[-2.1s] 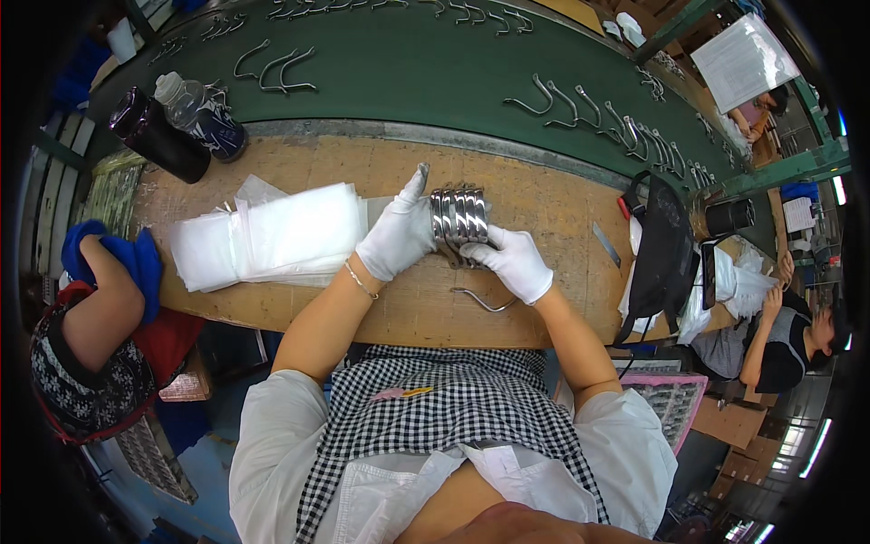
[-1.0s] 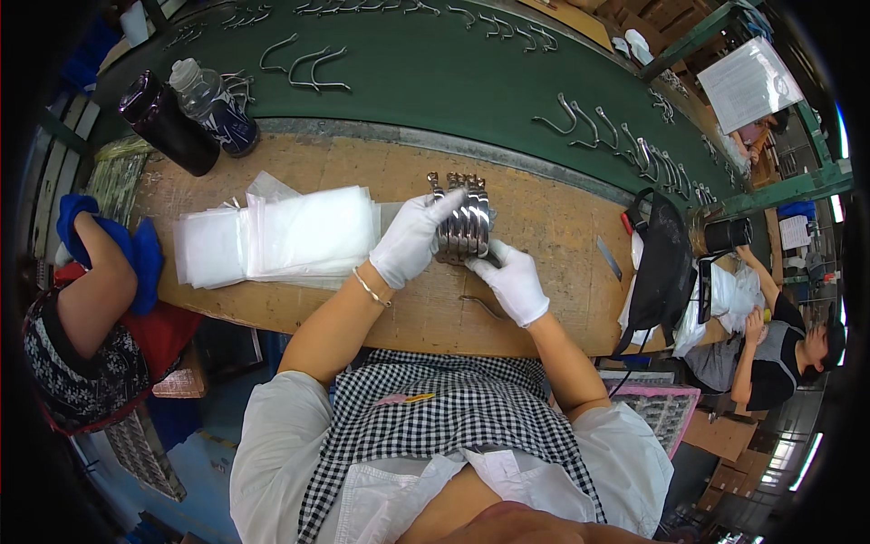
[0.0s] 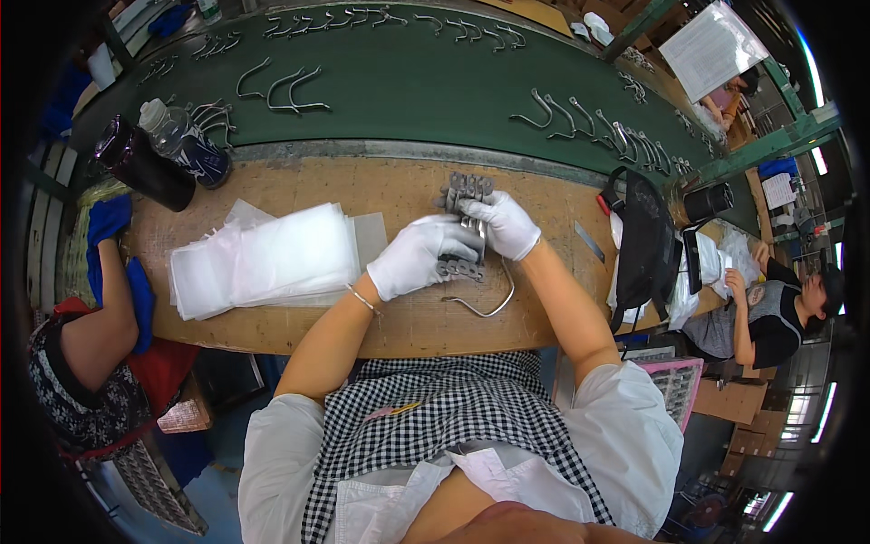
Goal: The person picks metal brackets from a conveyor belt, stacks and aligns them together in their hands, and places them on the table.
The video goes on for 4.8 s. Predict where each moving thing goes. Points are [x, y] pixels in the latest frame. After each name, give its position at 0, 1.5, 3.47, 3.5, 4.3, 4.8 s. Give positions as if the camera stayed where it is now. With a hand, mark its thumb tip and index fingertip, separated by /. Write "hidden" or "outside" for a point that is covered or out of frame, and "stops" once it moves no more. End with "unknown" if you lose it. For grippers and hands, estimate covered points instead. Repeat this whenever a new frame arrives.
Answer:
bunch of curved metal brackets: [465, 224] [470, 104] [514, 99] stops
bunch of curved metal brackets: [281, 88] [281, 88] [281, 88] [281, 88] [334, 69] [322, 59]
left hand: [466, 278]/[472, 257] [416, 205]/[403, 170] [265, 136]/[260, 117] [257, 135]/[253, 115] [257, 128]/[248, 117] [278, 118]/[255, 109]
right hand: [467, 203]/[450, 191] [477, 86]/[484, 79] [633, 232]/[646, 208] [604, 210]/[616, 182] [341, 112]/[341, 114] [332, 93]/[332, 94]

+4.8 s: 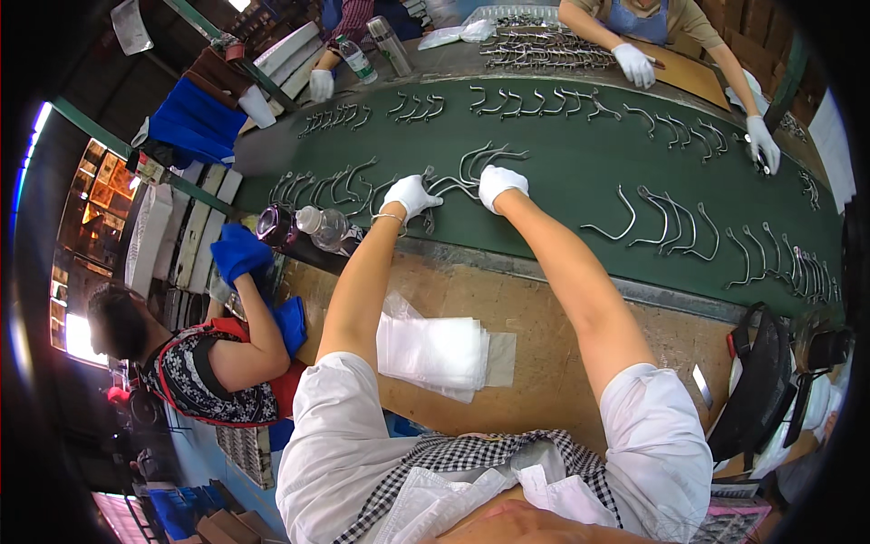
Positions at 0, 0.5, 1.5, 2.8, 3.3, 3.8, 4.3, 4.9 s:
bunch of curved metal brackets: [476, 171] [567, 252] [572, 418] [564, 392] [567, 384] [551, 394] [600, 253] [690, 229]
left hand: [443, 203]/[422, 188] [455, 196]/[439, 180] [564, 368]/[593, 378] [575, 406]/[590, 383] [583, 405]/[592, 380] [556, 435]/[570, 417] [501, 348]/[496, 317] [440, 207]/[426, 198]
right hand: [494, 187]/[495, 185] [572, 266]/[575, 265] [578, 428]/[593, 411] [735, 537]/[739, 543] [656, 437]/[638, 427] [558, 370]/[547, 356] [600, 232]/[596, 211] [682, 204]/[686, 200]

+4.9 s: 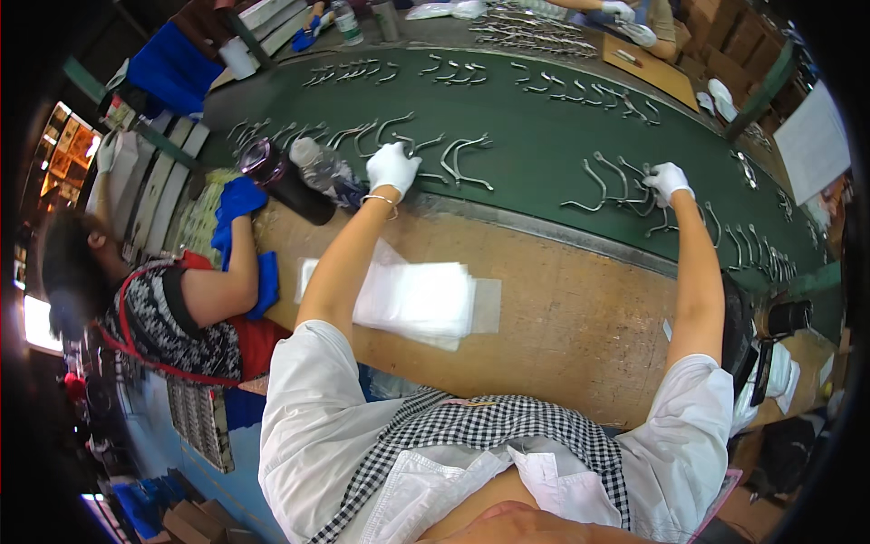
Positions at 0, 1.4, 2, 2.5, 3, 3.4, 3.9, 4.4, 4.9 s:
bunch of curved metal brackets: [655, 200] [683, 211] stops
bunch of curved metal brackets: [462, 162] [462, 162] [533, 173] [675, 281] [606, 363] [572, 372] [557, 386] [556, 385] [551, 363]
left hand: [420, 161]/[406, 152] [396, 108]/[397, 112] [401, 132]/[390, 126] [426, 112]/[424, 113] [521, 293]/[537, 296] [537, 280]/[570, 306] [515, 261]/[560, 287] [514, 254]/[563, 286] [530, 312]/[554, 308]
right hand: [647, 180]/[651, 178] [524, 177]/[539, 172] [507, 213]/[509, 214] [601, 279]/[588, 270] [549, 345]/[547, 337] [542, 370]/[551, 356] [567, 359]/[570, 347] [563, 348]/[549, 358] [550, 355]/[547, 359]

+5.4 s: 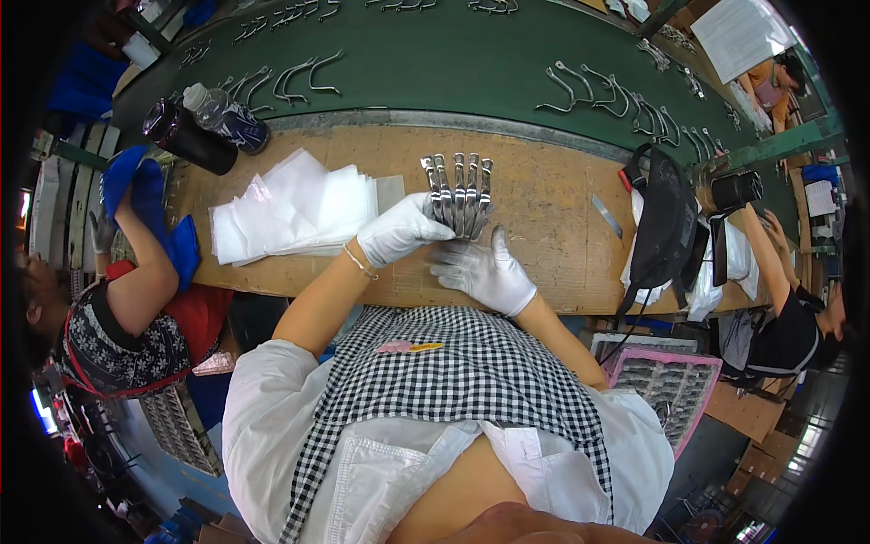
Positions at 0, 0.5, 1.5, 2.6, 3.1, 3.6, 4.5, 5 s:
bunch of curved metal brackets: [458, 194] [466, 209] [463, 218] [546, 277] [498, 238] [497, 219] [522, 86] [572, 73]
left hand: [457, 237]/[478, 205] [475, 254]/[481, 236] [479, 254]/[480, 241] [500, 308]/[514, 284] [475, 260]/[480, 251] [490, 249]/[497, 239] [345, 111]/[331, 89] [296, 90]/[280, 94]
right hand: [504, 227]/[444, 246] [484, 228]/[455, 226] [481, 236]/[453, 232] [555, 254]/[552, 238] [659, 414]/[659, 415] [701, 372]/[700, 369] [527, 70]/[525, 65] [403, 92]/[430, 80]

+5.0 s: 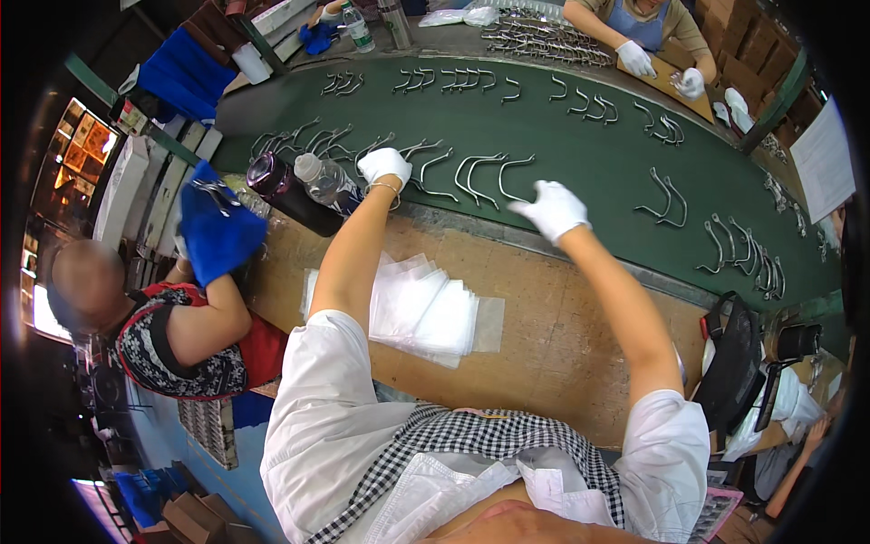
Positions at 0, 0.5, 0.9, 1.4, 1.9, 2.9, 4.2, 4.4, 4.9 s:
bunch of curved metal brackets: [488, 178] [477, 171] [467, 173] [532, 259] [555, 357] [563, 355] [587, 400] [596, 351] [613, 220]
left hand: [410, 165]/[394, 165] [429, 168]/[423, 168] [429, 159]/[430, 154] [480, 248]/[491, 244] [536, 294]/[565, 313] [553, 361]/[572, 339] [551, 418]/[568, 400] [531, 368]/[532, 333] [516, 362]/[522, 343]
right hand: [518, 204]/[545, 192] [494, 189]/[494, 186] [483, 195]/[482, 193] [548, 273]/[538, 260] [557, 373]/[563, 354] [588, 345]/[534, 351] [565, 364]/[562, 346] [570, 304]/[567, 285] [607, 186]/[603, 173]

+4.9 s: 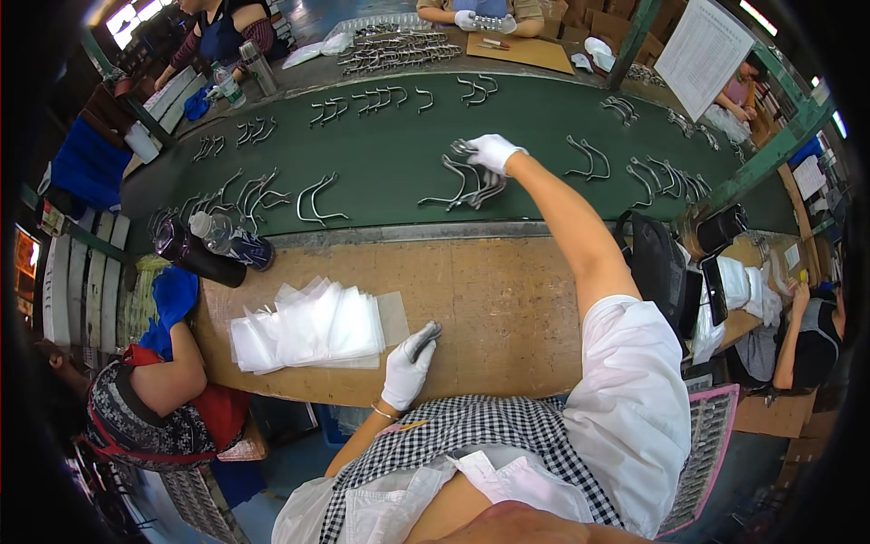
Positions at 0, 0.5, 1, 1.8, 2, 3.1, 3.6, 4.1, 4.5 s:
bunch of curved metal brackets: [590, 159] [594, 170] [633, 176] stops
bunch of curved metal brackets: [472, 181] [510, 160] stops
bunch of curved metal brackets: [318, 201] [318, 201] [318, 201] [355, 179] [360, 176] [388, 179] [425, 261] [446, 337] [447, 354]
left hand: [440, 343]/[440, 324] [438, 342]/[439, 326] [328, 191]/[316, 176] [307, 178]/[285, 175] [325, 178]/[311, 176] [355, 182]/[348, 178] [387, 241]/[394, 235] [428, 295]/[444, 292] [448, 311]/[464, 307]
right hand: [483, 159]/[478, 149] [590, 143]/[599, 153] [416, 185]/[421, 175] [366, 209]/[368, 207] [375, 204]/[378, 204] [403, 203]/[405, 202] [463, 267]/[448, 257] [482, 323]/[473, 306] [471, 348]/[488, 336]

